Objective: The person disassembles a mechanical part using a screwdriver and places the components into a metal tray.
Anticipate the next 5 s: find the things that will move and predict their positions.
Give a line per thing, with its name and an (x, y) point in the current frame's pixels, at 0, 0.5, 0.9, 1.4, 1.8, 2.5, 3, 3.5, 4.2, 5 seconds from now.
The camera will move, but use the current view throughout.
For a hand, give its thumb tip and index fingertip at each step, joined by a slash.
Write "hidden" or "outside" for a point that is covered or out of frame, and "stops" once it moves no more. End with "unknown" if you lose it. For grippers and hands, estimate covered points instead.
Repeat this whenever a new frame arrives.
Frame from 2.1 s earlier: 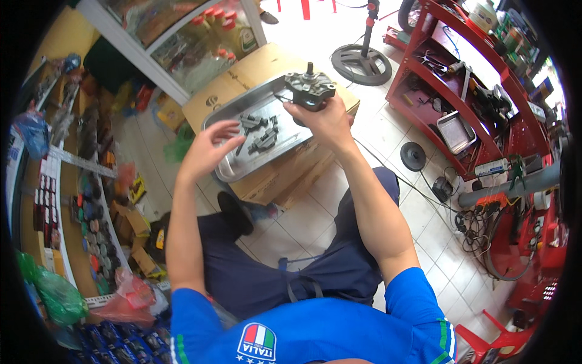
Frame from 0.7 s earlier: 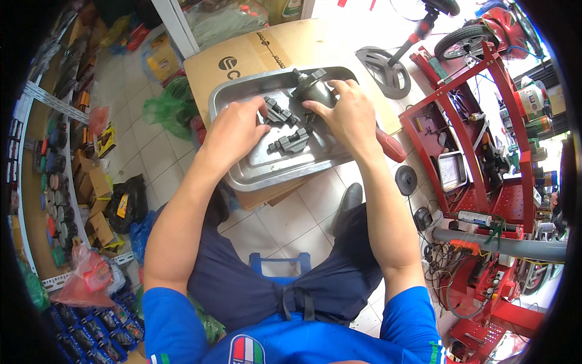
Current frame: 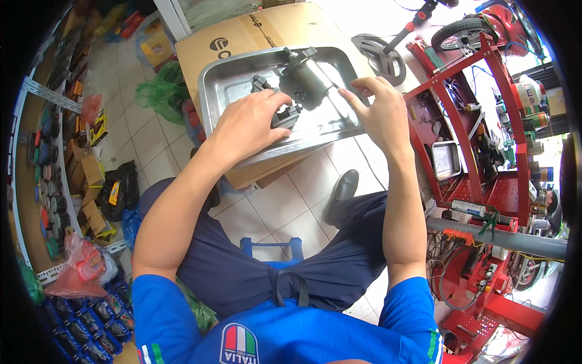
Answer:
cylindrical metal starter motor: (306, 77) (306, 77) (306, 77) (306, 77) (306, 77) (306, 77) (306, 77) (309, 72) (310, 77) (275, 73)
left hand: (288, 130)/(286, 103) (265, 131)/(264, 98) (261, 118)/(259, 89) (265, 129)/(266, 100) (267, 131)/(266, 103) (279, 112)/(270, 95) (294, 82)/(284, 64) (293, 81)/(292, 48) (308, 106)/(299, 68) (285, 99)/(273, 69)
right hand: (341, 92)/(355, 85) (308, 87)/(311, 81) (295, 108)/(300, 104) (304, 115)/(308, 110) (323, 108)/(326, 105) (299, 104)/(304, 100) (302, 98)/(307, 96) (309, 94)/(328, 80) (303, 87)/(324, 48) (304, 99)/(305, 99)

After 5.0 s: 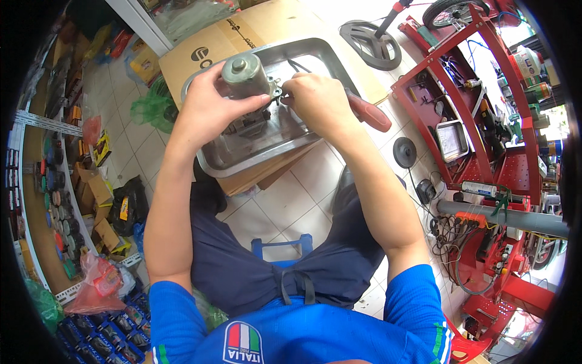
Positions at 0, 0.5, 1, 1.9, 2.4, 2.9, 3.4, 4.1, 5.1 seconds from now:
cylindrical metal starter motor: (245, 79) (261, 88) (276, 87) (274, 94) (277, 91) (278, 87) (281, 86) (285, 88) (279, 89)
left hand: (267, 101)/(253, 71) (283, 111)/(271, 81) (294, 111)/(286, 81) (286, 116)/(289, 86) (290, 114)/(286, 83) (288, 108)/(284, 72) (289, 109)/(287, 65) (281, 113)/(277, 77) (290, 124)/(291, 59)
right hand: (291, 97)/(292, 96) (304, 79)/(307, 74) (322, 95)/(316, 88) (304, 123)/(306, 93) (299, 121)/(304, 87) (297, 119)/(305, 86) stops

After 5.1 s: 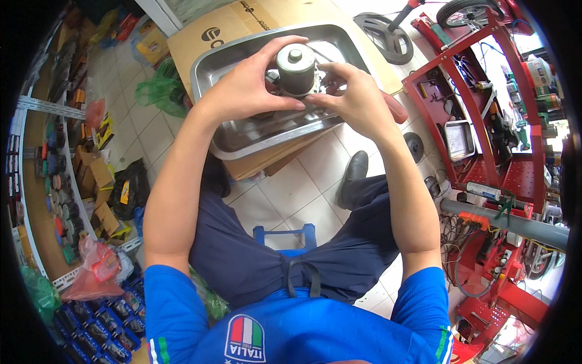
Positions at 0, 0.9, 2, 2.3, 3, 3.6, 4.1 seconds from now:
red-handled screwdriver: (380, 94) (380, 94) (380, 94) (380, 94) (386, 59) (410, 58) (406, 58)
left hand: (304, 108)/(307, 43) (304, 102)/(300, 60) stops
right hand: (310, 101)/(321, 70) (341, 75)/(340, 59) (318, 89)/(322, 79) (320, 94)/(320, 82) (399, 62)/(411, 44) (450, 49)/(461, 37) (439, 49)/(458, 32)

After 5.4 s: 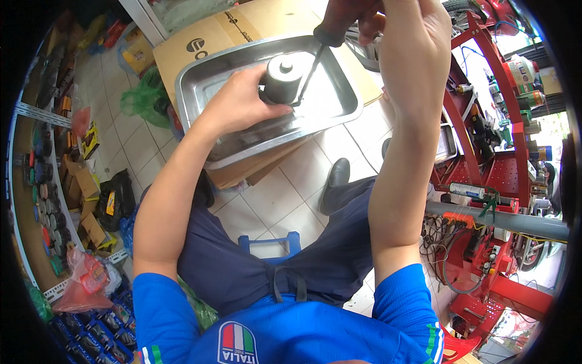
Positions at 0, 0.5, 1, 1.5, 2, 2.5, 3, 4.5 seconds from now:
cylindrical metal starter motor: (283, 80) (282, 82) (279, 82) (275, 78) (273, 75) (278, 80) (277, 83) (271, 80)
red-handled screwdriver: (329, 35) (329, 34) (344, 38) (356, 41) (343, 35) (338, 35) (349, 22) (343, 6)
right hand: outside outside outside outside outside outside outside (320, 8)/outside

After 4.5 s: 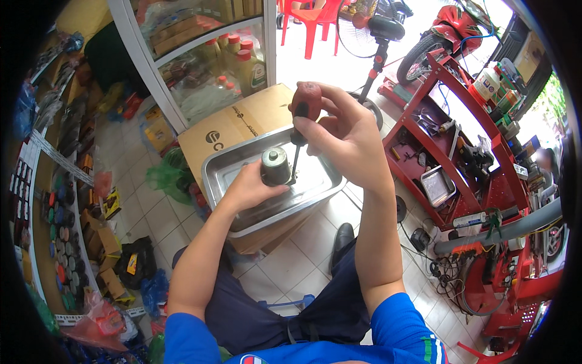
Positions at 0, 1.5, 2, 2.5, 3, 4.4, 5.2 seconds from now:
cylindrical metal starter motor: (275, 167) (235, 156) (229, 154) (224, 157) (234, 162) (256, 169) (245, 160)
red-handled screwdriver: (301, 132) (304, 166) (303, 162) (299, 170) (309, 158) (314, 169) (301, 158)
left hand: (287, 189)/(279, 164) (240, 162)/(229, 142) (233, 155)/(227, 138) (233, 156)/(218, 140) (241, 160)/(228, 144) (263, 173)/(253, 153) (252, 167)/(241, 147)
right hand: (293, 127)/(306, 88) (315, 179)/(328, 156) (318, 174)/(320, 159) (317, 182)/(318, 164) (344, 160)/(342, 148) (329, 181)/(349, 148) (327, 178)/(329, 141)

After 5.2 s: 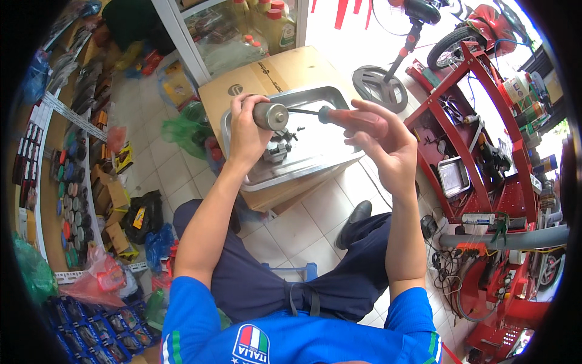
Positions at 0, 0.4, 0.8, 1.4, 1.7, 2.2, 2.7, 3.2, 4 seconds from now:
cylindrical metal starter motor: (268, 115) (258, 115) (258, 117) (249, 113) stops
red-handled screwdriver: (329, 115) (321, 119) (320, 120) (311, 119) (312, 120) (311, 119) (309, 116) (310, 117) (314, 118)
left hand: (274, 122)/(265, 101) (261, 121)/(253, 101) (263, 122)/(254, 101) (250, 118)/(244, 99) stops
right hand: (354, 139)/(359, 102) (347, 136)/(350, 115) (350, 144)/(354, 115) (340, 124)/(340, 114) (338, 127)/(340, 114) (344, 117)/(347, 122) (344, 122)/(348, 124) (341, 136)/(345, 115) (350, 135)/(351, 119)

